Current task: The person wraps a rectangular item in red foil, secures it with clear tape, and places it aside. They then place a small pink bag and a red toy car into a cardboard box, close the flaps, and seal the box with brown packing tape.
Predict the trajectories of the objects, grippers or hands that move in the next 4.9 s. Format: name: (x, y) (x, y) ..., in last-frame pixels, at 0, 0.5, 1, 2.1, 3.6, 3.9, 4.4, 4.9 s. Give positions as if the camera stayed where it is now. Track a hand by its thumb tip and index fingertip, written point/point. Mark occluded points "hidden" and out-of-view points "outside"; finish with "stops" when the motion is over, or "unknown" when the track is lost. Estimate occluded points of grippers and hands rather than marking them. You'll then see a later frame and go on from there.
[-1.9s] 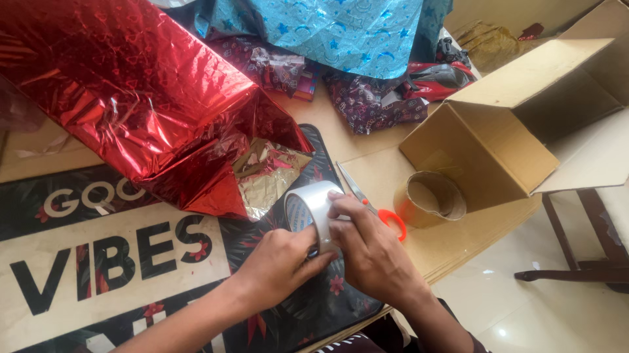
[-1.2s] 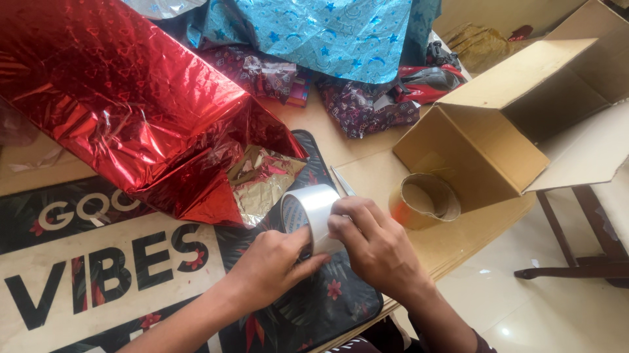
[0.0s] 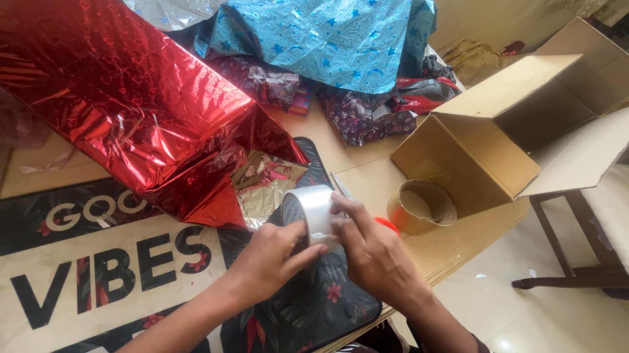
roll of clear tape: (311, 214) (322, 221) (331, 240) (341, 241) (321, 262) (326, 266) stops
orange-handled scissors: (366, 211) (366, 211) (366, 211) (366, 211) (415, 262) (391, 249) (373, 240) (374, 240)
left hand: (321, 251)/(315, 239) (331, 264)/(325, 196) (338, 248)/(315, 169) (338, 253)/(358, 212) (318, 285)/(347, 231) (325, 289)/(357, 236) (328, 286)/(358, 233) (329, 285)/(355, 231)
right hand: (344, 235)/(340, 223) (335, 231)/(345, 222) (343, 218)/(352, 207) (366, 167)/(372, 133) (441, 300)/(425, 241) (419, 289)/(403, 231) (397, 277)/(399, 230) (391, 268)/(401, 235)

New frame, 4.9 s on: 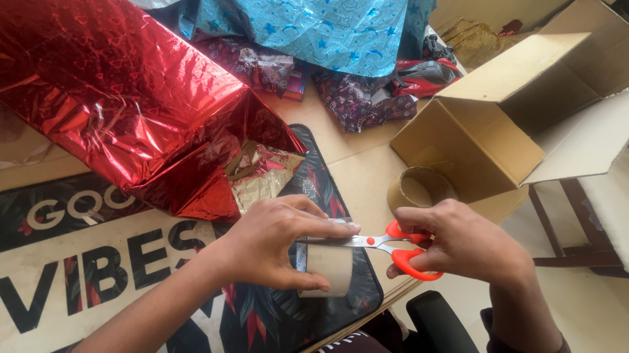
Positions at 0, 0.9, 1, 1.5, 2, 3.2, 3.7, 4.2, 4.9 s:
roll of clear tape: (325, 267) (324, 256) (325, 251) (324, 237) (361, 182) (352, 179) stops
orange-handled scissors: (374, 241) (355, 207) (353, 205) (345, 211) stops
box wrapped in red foil: (126, 89) (126, 89) (126, 89) (126, 89) (126, 89) (126, 89) (88, 71) (67, 71) (67, 81)
cut strip of clear tape: hidden (318, 174) (315, 172) (303, 169) (304, 176) (393, 202) (352, 156) (262, 134) (257, 159)
left hand: (327, 288)/(353, 230) (323, 279)/(331, 166) (325, 270)/(323, 160) (330, 235)/(303, 144) (309, 203)/(294, 135) (296, 186)/(304, 123) (269, 135)/(262, 143) (238, 146)/(240, 141) (220, 141)/(212, 149)
right hand: (390, 267)/(400, 233) (364, 228)/(382, 214) (363, 228)/(376, 212) (346, 252)/(337, 240) (344, 201)/(350, 181) (401, 202)/(400, 194) (337, 185)/(359, 146) (237, 177)/(282, 132) (240, 172)/(272, 147)

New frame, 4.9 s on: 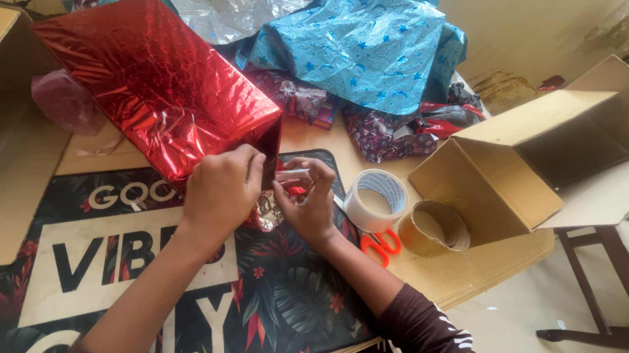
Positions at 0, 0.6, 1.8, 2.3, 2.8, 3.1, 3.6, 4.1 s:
box wrapped in red foil: (165, 97) (164, 104) (162, 115) (151, 124) (179, 112) (177, 117) (189, 110) (177, 106)
cut strip of clear tape: (292, 174) (296, 174) (279, 180) (254, 195) (243, 201) (282, 176) (302, 179) (320, 167)
left hand: (265, 154)/(256, 160) (248, 180)/(245, 160) (242, 208)/(230, 184) (210, 219)/(200, 219) (214, 214)/(209, 211) (189, 202)/(176, 188) (250, 183)/(230, 156) (259, 177)/(243, 161)
right hand: (275, 184)/(306, 164) (296, 188)/(307, 165) (285, 197)/(283, 174) (257, 196)/(259, 187) (250, 198)/(253, 194) (267, 196)/(281, 172) (271, 190)/(308, 171) (290, 176)/(324, 162)

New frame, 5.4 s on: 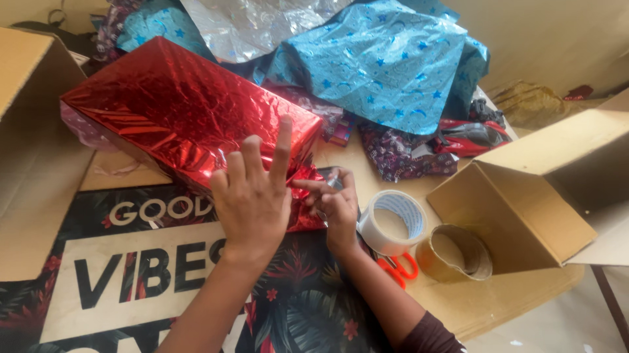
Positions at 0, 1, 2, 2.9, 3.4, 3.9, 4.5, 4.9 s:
box wrapped in red foil: (199, 124) (194, 121) (194, 121) (193, 119) (187, 116) (199, 121) (186, 127) (184, 126)
cut strip of clear tape: (331, 182) (304, 172) (301, 164) (305, 159) hidden hidden hidden hidden
left hand: (277, 176)/(282, 115) (279, 173)/(282, 113) (295, 164)/(280, 114) (307, 155)/(270, 85) (285, 169)/(267, 115) (315, 243)/(311, 208) (338, 278)/(335, 244) (305, 246)/(307, 229)
right hand: (327, 197)/(330, 178) (311, 174)/(307, 173) (305, 166)/(305, 164) (305, 162)/(310, 167) (294, 198)/(316, 176) (341, 190)/(336, 160) (351, 204)/(349, 202) (343, 200)/(343, 165)

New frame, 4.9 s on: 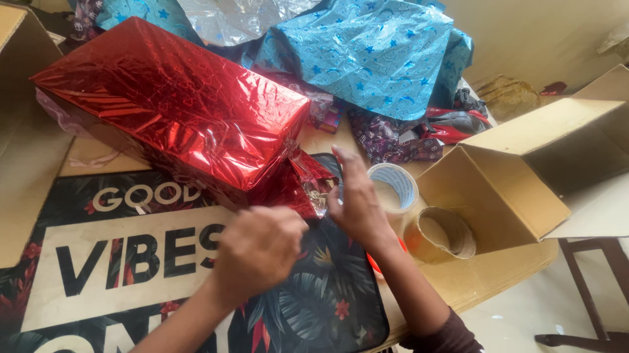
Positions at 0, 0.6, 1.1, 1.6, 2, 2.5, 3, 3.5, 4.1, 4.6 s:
left hand: (300, 228)/(301, 212) (309, 223)/(304, 227) (304, 218)/(302, 221) (291, 196)/(284, 206) (306, 193)/(302, 152) (279, 150)/(300, 94) (272, 155)/(305, 101) (282, 153)/(317, 131) (273, 160)/(270, 144) (278, 171)/(277, 156)
right hand: (335, 187)/(335, 153) (335, 187)/(333, 182) (344, 197)/(325, 161) (320, 170)/(315, 158) (310, 154)/(309, 145) (304, 142)/(307, 131) (302, 137)/(319, 119) (303, 129)/(314, 113) (309, 125)/(319, 109) (413, 169)/(408, 159)

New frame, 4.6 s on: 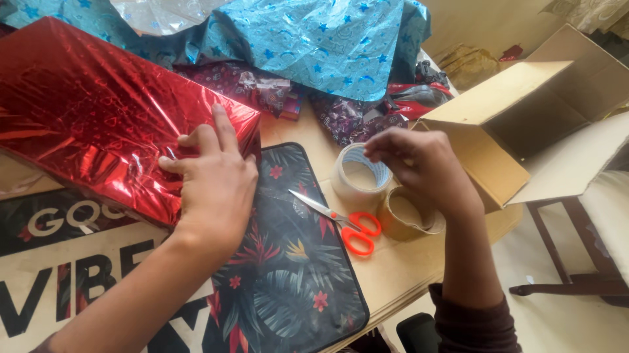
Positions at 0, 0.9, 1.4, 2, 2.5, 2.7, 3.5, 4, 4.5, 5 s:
roll of clear tape: (361, 174) (366, 171) (377, 168) (325, 199) (280, 237) (274, 241) (283, 242) (283, 249) (271, 274) (280, 272)
box wrapped in red foil: (110, 122) (102, 130) (102, 132) stops
left hand: (236, 174)/(234, 157) (236, 187)/(227, 172) (233, 187)/(224, 173) (232, 189)/(226, 175) (230, 191)/(222, 177) (231, 190)/(223, 174) (237, 191)/(227, 176) (234, 192)/(225, 173) (238, 196)/(225, 175) (235, 191)/(224, 174)
right hand: (375, 158)/(370, 147) (332, 173)/(338, 163) (356, 172)/(355, 165) (339, 169)/(337, 162) (301, 201)/(299, 198) (294, 214)/(295, 203) (283, 216)/(283, 207) (295, 219)/(288, 211) (277, 225)/(278, 221) (276, 233)/(273, 223)

